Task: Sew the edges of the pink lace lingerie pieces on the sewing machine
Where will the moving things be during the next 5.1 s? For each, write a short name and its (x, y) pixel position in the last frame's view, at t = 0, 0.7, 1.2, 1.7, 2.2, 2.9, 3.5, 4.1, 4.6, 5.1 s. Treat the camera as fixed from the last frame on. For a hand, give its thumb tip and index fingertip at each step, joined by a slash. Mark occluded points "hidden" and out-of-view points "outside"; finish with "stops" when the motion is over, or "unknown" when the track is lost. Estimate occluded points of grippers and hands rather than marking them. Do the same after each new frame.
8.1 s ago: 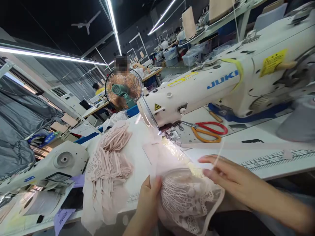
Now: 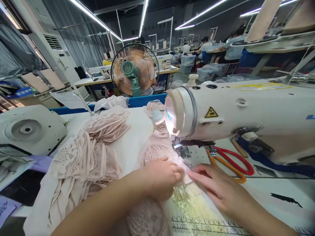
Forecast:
pink lace bra piece: (155, 178) (155, 175) (154, 176) (154, 176) (153, 171) (156, 172) (164, 175) (168, 175) (167, 173) (165, 171)
left hand: (171, 187)/(178, 183) (173, 179)/(175, 180) (171, 163)/(168, 167) (170, 161)/(173, 162) (165, 154)/(170, 152) (167, 153)/(163, 154) (162, 171)/(167, 163) (167, 170)/(169, 161) (165, 167)/(169, 160) (169, 157)/(165, 162)
right hand: (204, 182)/(187, 174) (201, 187)/(187, 178) (198, 177)/(182, 166) (197, 185)/(180, 169) (199, 186)/(180, 169) (193, 201)/(191, 171) (189, 184)/(180, 176) (188, 177)/(179, 174) (188, 173)/(179, 170) (186, 169)/(179, 166)

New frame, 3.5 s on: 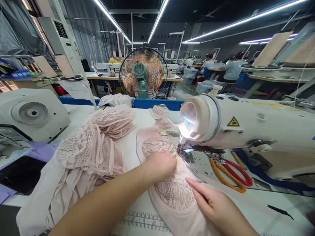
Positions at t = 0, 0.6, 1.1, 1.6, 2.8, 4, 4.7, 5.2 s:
pink lace bra piece: (168, 177) (172, 178) (171, 176) (170, 173) (170, 158) (174, 160) (170, 150) (169, 147)
left hand: (167, 173)/(172, 165) (172, 172)/(174, 164) (171, 169)/(174, 163) (176, 159)/(171, 164) (162, 167)/(166, 141) (171, 155)/(173, 152) (185, 194)/(181, 182) (171, 174)/(173, 170)
right hand: (193, 188)/(183, 180) (193, 181)/(183, 178) (193, 177)/(182, 174) (191, 173)/(182, 170) (198, 185)/(183, 162) (195, 184)/(182, 170) unknown

